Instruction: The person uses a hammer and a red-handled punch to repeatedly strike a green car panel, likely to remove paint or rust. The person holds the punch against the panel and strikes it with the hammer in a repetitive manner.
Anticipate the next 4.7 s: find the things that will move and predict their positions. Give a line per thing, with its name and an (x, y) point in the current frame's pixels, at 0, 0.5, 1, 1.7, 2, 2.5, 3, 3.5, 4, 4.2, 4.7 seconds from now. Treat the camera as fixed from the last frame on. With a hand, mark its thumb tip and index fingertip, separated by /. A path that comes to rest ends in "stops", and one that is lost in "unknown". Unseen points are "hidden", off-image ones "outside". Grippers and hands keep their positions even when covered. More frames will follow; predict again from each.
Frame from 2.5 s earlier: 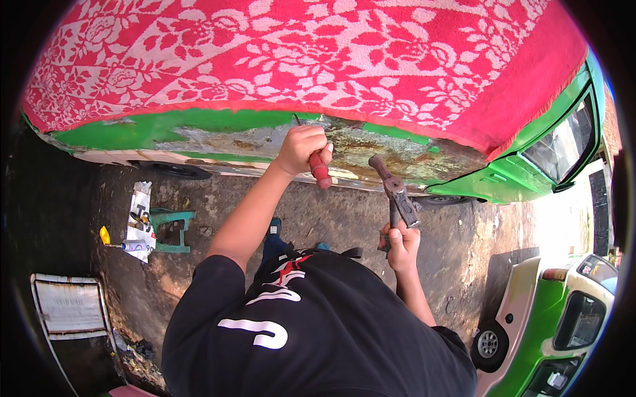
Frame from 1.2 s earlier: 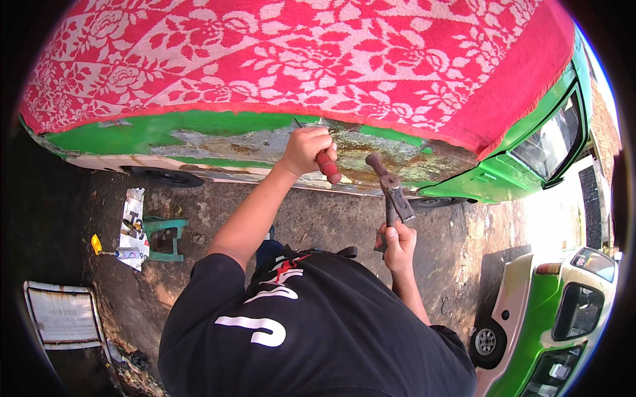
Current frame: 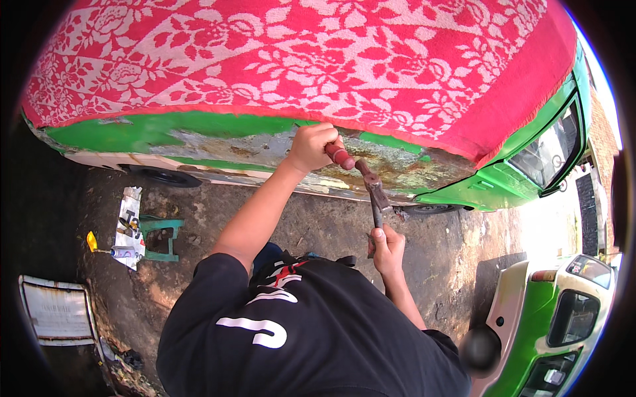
metal hammer: (376, 205) (409, 229) (367, 213) (387, 209) (386, 208) (386, 206) (386, 204) (383, 200) (361, 130) (325, 133) (340, 123)
red-handled punch: (333, 151) (332, 153) (336, 150) (310, 166) (308, 173) (257, 117) (261, 101) (267, 95) (297, 95) (295, 86) (299, 92)
left hand: (342, 141)/(327, 145) (343, 145)/(329, 148) (344, 145)/(330, 148) (332, 157)/(311, 160) (327, 159)/(307, 162) (279, 112)/(273, 121) (284, 102)/(277, 111) (289, 98)/(281, 107) (310, 98)/(305, 107) (307, 92)/(313, 96) (309, 98)/(312, 103)
right hand: (374, 226)/(372, 240) (396, 249)/(380, 253) (370, 232)/(371, 247) (385, 233)/(378, 249) (384, 230)/(378, 247) (383, 232)/(377, 243) (384, 228)/(378, 244) (382, 225)/(375, 241) (357, 178)/(348, 181) (339, 175)/(336, 185) (341, 173)/(329, 183)

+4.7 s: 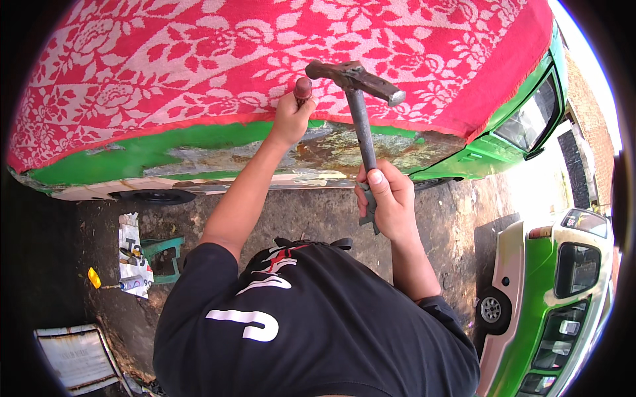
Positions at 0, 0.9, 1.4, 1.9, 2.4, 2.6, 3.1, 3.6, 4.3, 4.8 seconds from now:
metal hammer: (362, 124) (371, 142) (356, 142) (347, 147) (374, 144) (367, 144) (341, 148) (396, 152) (389, 157) (366, 157)
red-handled punch: (302, 94) (272, 104) (287, 106) (304, 109) (308, 113) (302, 110) (309, 105) (262, 137) (268, 121) (272, 113)
left hand: (313, 99)/(316, 103) (292, 103)/(289, 114) (305, 103)/(300, 113) (317, 113)/(319, 110) (318, 111)/(317, 114) (316, 110)/(311, 115) (318, 112)/(320, 112) (285, 132)/(279, 136) (290, 115)/(286, 121) (295, 109)/(293, 119)
right hand: (371, 169)/(357, 180) (379, 179)/(367, 189) (372, 181)/(364, 190) (366, 181)/(366, 189) (387, 189)/(381, 208) (379, 184)/(377, 202) (361, 182)/(367, 198) (396, 187)/(385, 200) (390, 191)/(380, 203) (373, 191)/(367, 203)

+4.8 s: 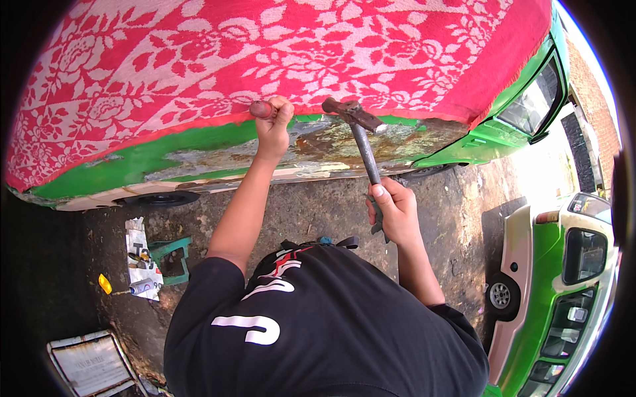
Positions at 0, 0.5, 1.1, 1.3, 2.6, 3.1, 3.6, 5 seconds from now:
metal hammer: (365, 151) (353, 145) (347, 154) (358, 144) (386, 183) (387, 182) (386, 186) (409, 214)
red-handled punch: (265, 111) (272, 106) (258, 115) (260, 115) (322, 164) (318, 161) (323, 154) (333, 139)
left hand: (289, 106)/(287, 116) (295, 103)/(288, 114) (284, 106)/(283, 117) (287, 109)/(280, 120) (336, 150)/(320, 152) (334, 149)/(317, 150) (336, 137)/(318, 143) (346, 131)/(330, 135)
right hand: (373, 186)/(368, 197) (365, 183)/(362, 197) (362, 185)/(364, 197) (369, 186)/(365, 198) (392, 209)/(385, 222) (393, 209)/(387, 222) (391, 215)/(386, 226) (398, 224)/(386, 225)

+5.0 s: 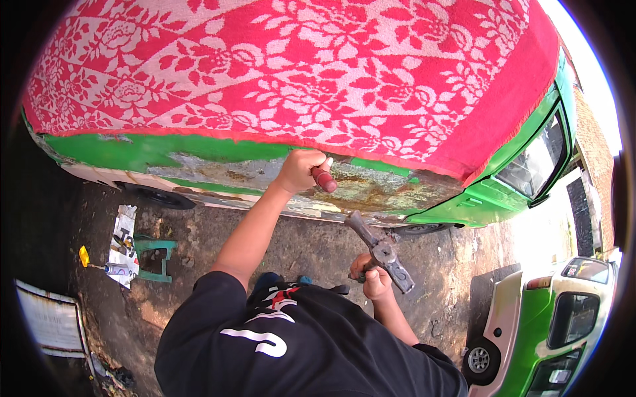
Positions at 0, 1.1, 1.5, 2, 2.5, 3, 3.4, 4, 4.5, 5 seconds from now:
metal hammer: (379, 258) (365, 225) (407, 230) (374, 220) (394, 218) (348, 220) (364, 222) (376, 210) (401, 217) (394, 220)
red-handled punch: (318, 174) (318, 168) (336, 168) (337, 165) (321, 175) (312, 158) (318, 166) (326, 161) (338, 172) (331, 175)
left hand: (332, 169)/(316, 169) (331, 159)/(312, 166) (337, 167)/(334, 165) (341, 157)/(330, 159) (334, 169)/(317, 172) (330, 158)/(315, 162) (330, 159)/(311, 164) (334, 160)/(323, 161) (345, 168)/(332, 169) (341, 166)/(324, 170)
right hand: (364, 265)/(355, 267) (360, 248)/(357, 261) (385, 245)/(371, 253) (369, 241)/(361, 253) (388, 241)/(375, 252) (359, 244)/(362, 256) (368, 246)/(363, 257) (379, 236)/(371, 248) (394, 240)/(383, 251) (391, 243)/(381, 255)

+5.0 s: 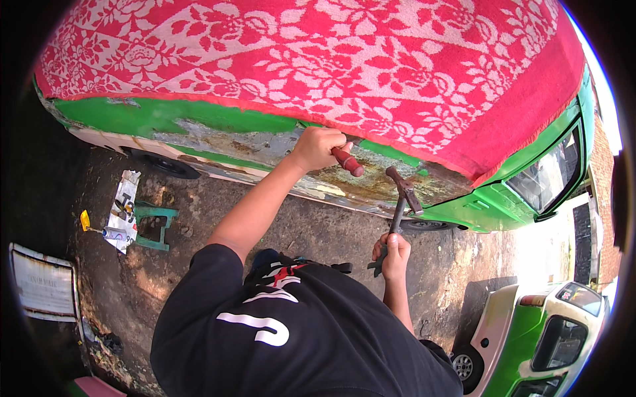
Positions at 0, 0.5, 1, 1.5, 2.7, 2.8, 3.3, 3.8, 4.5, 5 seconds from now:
metal hammer: (399, 210) (414, 227) (393, 207) (397, 211) (381, 227) (391, 246) (372, 218) (381, 240) (358, 221) (369, 224)
red-handled punch: (339, 154) (338, 141) (333, 160) (316, 171) (332, 154) (329, 151) (327, 156) (329, 158) (339, 156) (332, 164)
left hand: (349, 146)/(331, 148) (347, 131)/(332, 136) (345, 148)/(326, 152) (333, 171)/(313, 167) (344, 146)/(321, 147) (343, 144)/(320, 146) (340, 146)/(320, 149) (340, 148)/(321, 150) (341, 154)/(336, 152) (339, 154)/(324, 155)
right hand: (392, 233)/(380, 245) (389, 239)/(373, 244) (379, 235)/(375, 237) (380, 234)/(380, 229) (360, 248)/(361, 240) (369, 251)/(367, 241) (370, 239)/(366, 241) (366, 245)/(361, 240) (348, 247)/(346, 241) (353, 244)/(349, 242)

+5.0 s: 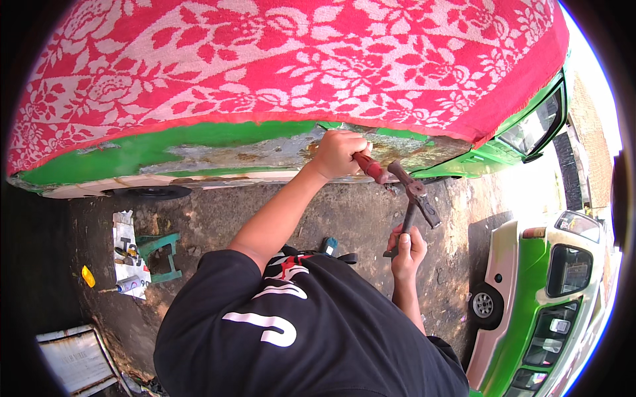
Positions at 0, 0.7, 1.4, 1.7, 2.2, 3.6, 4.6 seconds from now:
metal hammer: (410, 210) (421, 206) (417, 209) (422, 229) (414, 206) (422, 187) (420, 172)
red-handled punch: (364, 161) (350, 166) (353, 161) (358, 156) (358, 147) (366, 134) (363, 124)
left hand: (368, 149)/(354, 153) (361, 152)/(341, 156) (363, 146)/(344, 151) (368, 143)/(350, 149) (368, 134)/(350, 142) (369, 130)/(361, 131) (367, 125)/(359, 127)
right hand: (403, 232)/(394, 230) (413, 228)/(402, 226) (411, 231)/(400, 229) (408, 238)/(396, 233) (408, 231)/(395, 229) (419, 219)/(404, 220) (419, 203)/(407, 211)

